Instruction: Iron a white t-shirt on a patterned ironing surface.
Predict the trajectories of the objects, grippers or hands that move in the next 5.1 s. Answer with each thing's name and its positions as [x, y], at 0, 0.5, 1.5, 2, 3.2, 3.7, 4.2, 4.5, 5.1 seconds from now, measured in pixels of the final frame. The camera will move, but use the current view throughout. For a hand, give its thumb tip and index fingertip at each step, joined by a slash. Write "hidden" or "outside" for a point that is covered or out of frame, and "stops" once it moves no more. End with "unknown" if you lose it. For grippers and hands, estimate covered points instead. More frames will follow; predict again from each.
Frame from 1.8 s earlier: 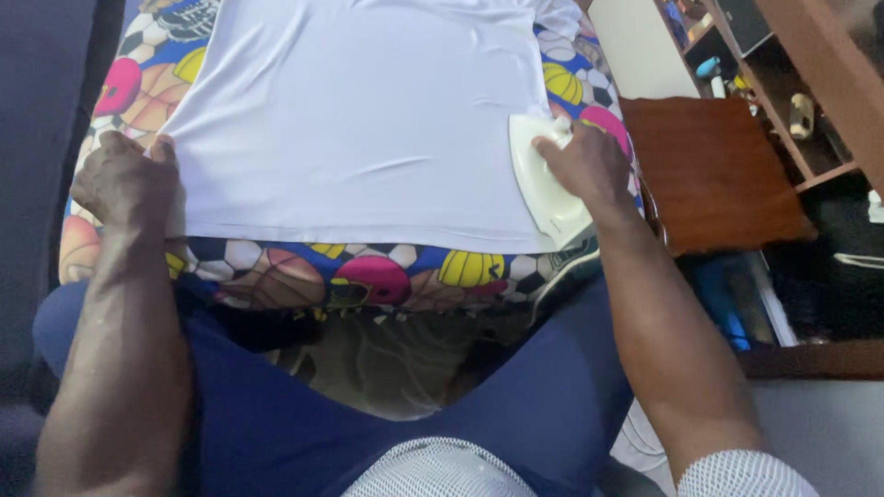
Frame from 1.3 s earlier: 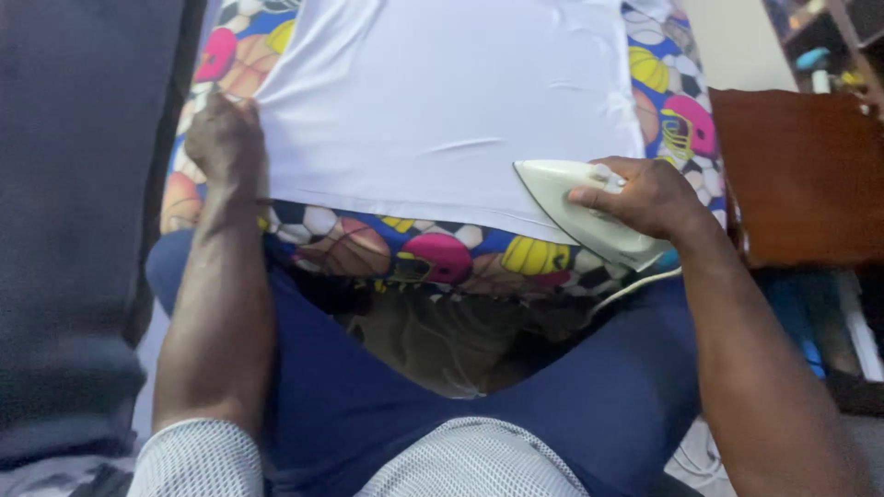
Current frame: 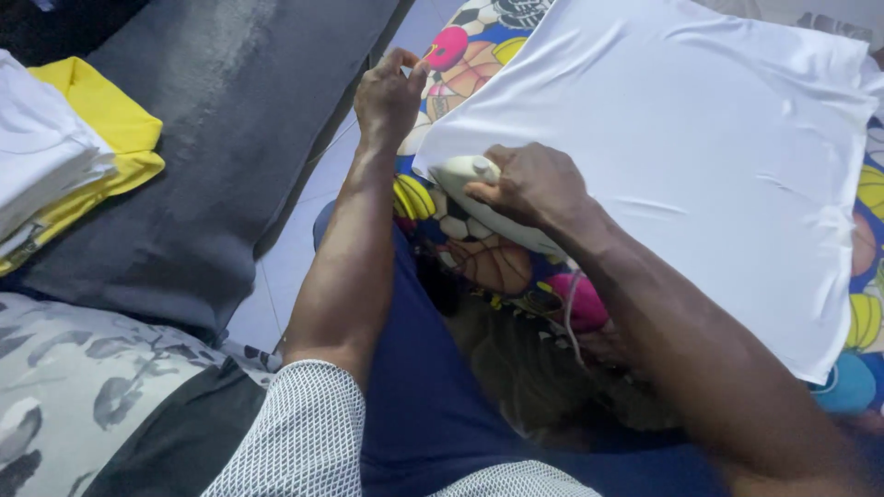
white electric iron: [495, 197] [740, 277] [508, 138] [655, 107] [769, 280] [826, 259] outside outside outside
left hand: [428, 63]/[414, 59] [480, 96]/[460, 99] [411, 39]/[400, 32] [539, 127]/[544, 95] [579, 199]/[576, 137] [584, 192]/[581, 132] [581, 192]/[578, 136] [571, 193]/[572, 138] [564, 206]/[562, 148]
right hand: [466, 189]/[490, 162] [716, 253]/[757, 242] [480, 137]/[504, 114] [624, 91]/[655, 90] [736, 256]/[784, 244] [790, 222]/[830, 213] outside outside outside

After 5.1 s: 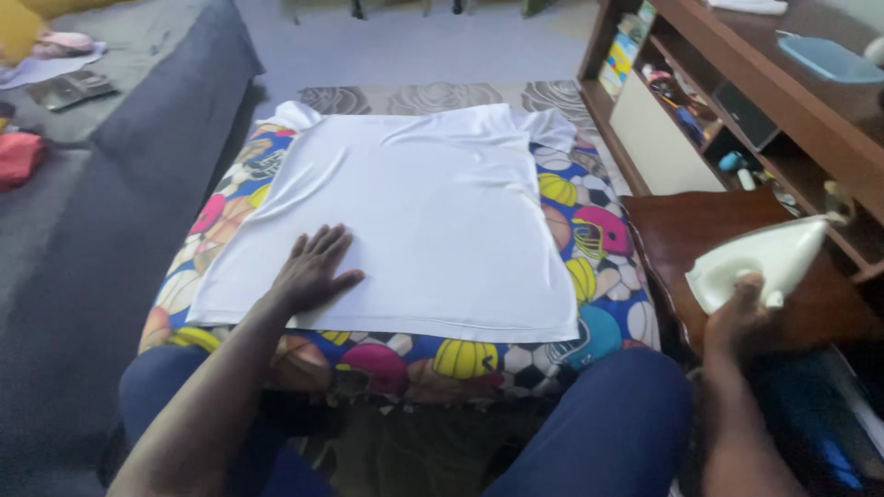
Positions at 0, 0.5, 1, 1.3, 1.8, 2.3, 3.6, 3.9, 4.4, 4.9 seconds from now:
white electric iron: [757, 265] [747, 284] stops
white t-shirt: [407, 214] [417, 220] [407, 224] [460, 278] [493, 276] [493, 270] hidden [489, 33] [438, 211] [434, 213]
left hand: [360, 276]/[345, 234] [249, 254]/[228, 253] [227, 274]/[239, 277] [355, 293]/[354, 291] [472, 150]/[469, 127] [471, 162]/[472, 149] unknown
right hand: [755, 274]/[752, 270] [596, 264]/[619, 266] [575, 238]/[573, 239] [611, 275]/[610, 275] [662, 377]/[674, 373] [692, 380]/[687, 377] unknown

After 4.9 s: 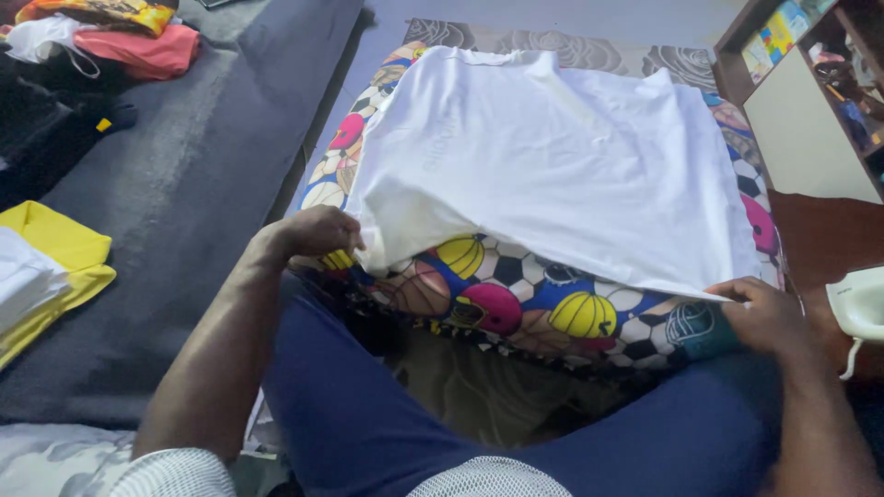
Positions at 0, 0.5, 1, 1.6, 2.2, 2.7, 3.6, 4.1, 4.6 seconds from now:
white t-shirt: [552, 159] [530, 161] [535, 158] [554, 160] [556, 166] [554, 193] [537, 205] [559, 201] [586, 204]
left hand: [348, 237]/[358, 244] [383, 229]/[359, 245] [331, 177]/[328, 192] [351, 182]/[351, 191] [372, 193]/[360, 204] [338, 244]/[329, 233] [413, 66]/[405, 84] [430, 62]/[419, 69] [423, 109]/[415, 109]
right hand: [727, 303]/[718, 291] [714, 263]/[742, 274] [754, 265]/[770, 273] [732, 255]/[757, 259] [754, 252]/[775, 266] [747, 317]/[782, 326] [688, 108]/[707, 109] unknown

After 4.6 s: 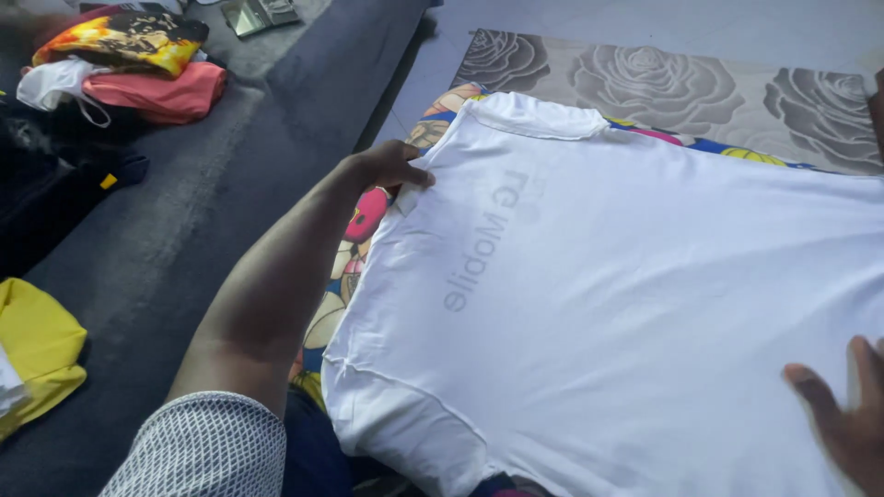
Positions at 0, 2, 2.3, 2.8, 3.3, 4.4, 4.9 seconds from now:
white electric iron: hidden outside outside hidden outside outside [200, 467]
white t-shirt: [649, 331] [623, 363] [546, 282] hidden hidden [615, 315] [617, 311]
left hand: [432, 181]/[424, 174] [463, 373]/[468, 355] [320, 293]/[288, 283] unknown
right hand: [787, 373]/[860, 359] outside [698, 469]/[770, 433] outside [499, 405]/[535, 355] [358, 371]/[409, 322] [388, 291]/[406, 290]

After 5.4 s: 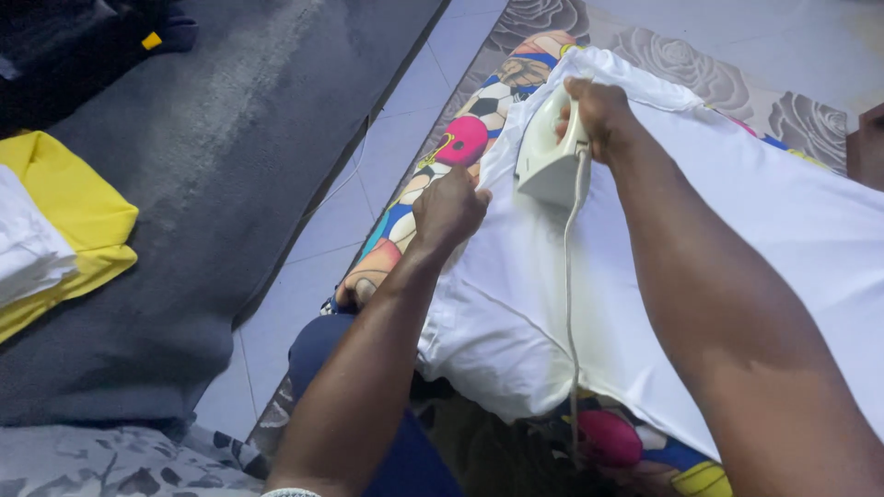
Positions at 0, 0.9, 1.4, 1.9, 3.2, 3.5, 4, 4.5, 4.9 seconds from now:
white electric iron: [555, 145] [558, 130] [535, 160] [506, 206] [618, 147] [603, 93] [611, 103] [630, 171] [537, 241]
white t-shirt: [718, 262] [724, 258] [722, 264] [722, 289] [684, 259] [681, 252] [688, 250] [693, 251] [741, 283]
left hand: [489, 196]/[467, 183] [486, 238]/[461, 228] [468, 265]/[453, 240] [441, 246]/[435, 234] [521, 238]/[507, 236] [518, 233]/[501, 234] [518, 230]/[493, 230] [462, 194]/[473, 195] [447, 188]/[442, 193]
right hand: [569, 81]/[563, 96] [574, 65]/[568, 82] [559, 91]/[555, 104] [525, 135]/[535, 146] [588, 139]/[625, 122] [578, 80]/[609, 68] [585, 94]/[619, 74] [598, 156]/[626, 157] [512, 234]/[544, 206]

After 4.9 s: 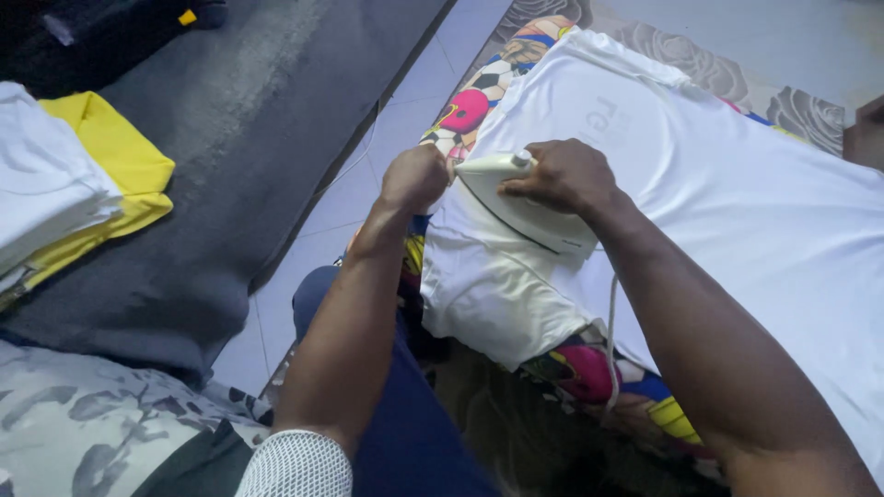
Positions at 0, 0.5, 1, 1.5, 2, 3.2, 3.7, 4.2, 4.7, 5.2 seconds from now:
white electric iron: [525, 200] [686, 327] [495, 229] [504, 233] [514, 198] [474, 206] [480, 185] [524, 235] [516, 159] [649, 335]
white t-shirt: [704, 228] [670, 217] [696, 248] [683, 241] [693, 223] [696, 228] [690, 225] [706, 238] [684, 216] [673, 232]
left hand: [445, 157]/[441, 164] [466, 155]/[450, 150] [447, 128]/[426, 141] [436, 169]/[423, 178] [438, 207]/[418, 198] [375, 154]/[364, 159] [404, 151]/[396, 155] [444, 198]/[436, 203] [453, 197]/[452, 197] [466, 157]/[438, 146]
right hand: [502, 192]/[532, 170] [662, 318]/[685, 286] [476, 240]/[500, 209] [484, 231]/[511, 207] [493, 194]/[513, 166] [453, 209]/[472, 178] [459, 183]/[483, 157] [500, 227]/[521, 200] [498, 154]/[527, 125] [631, 334]/[637, 297]

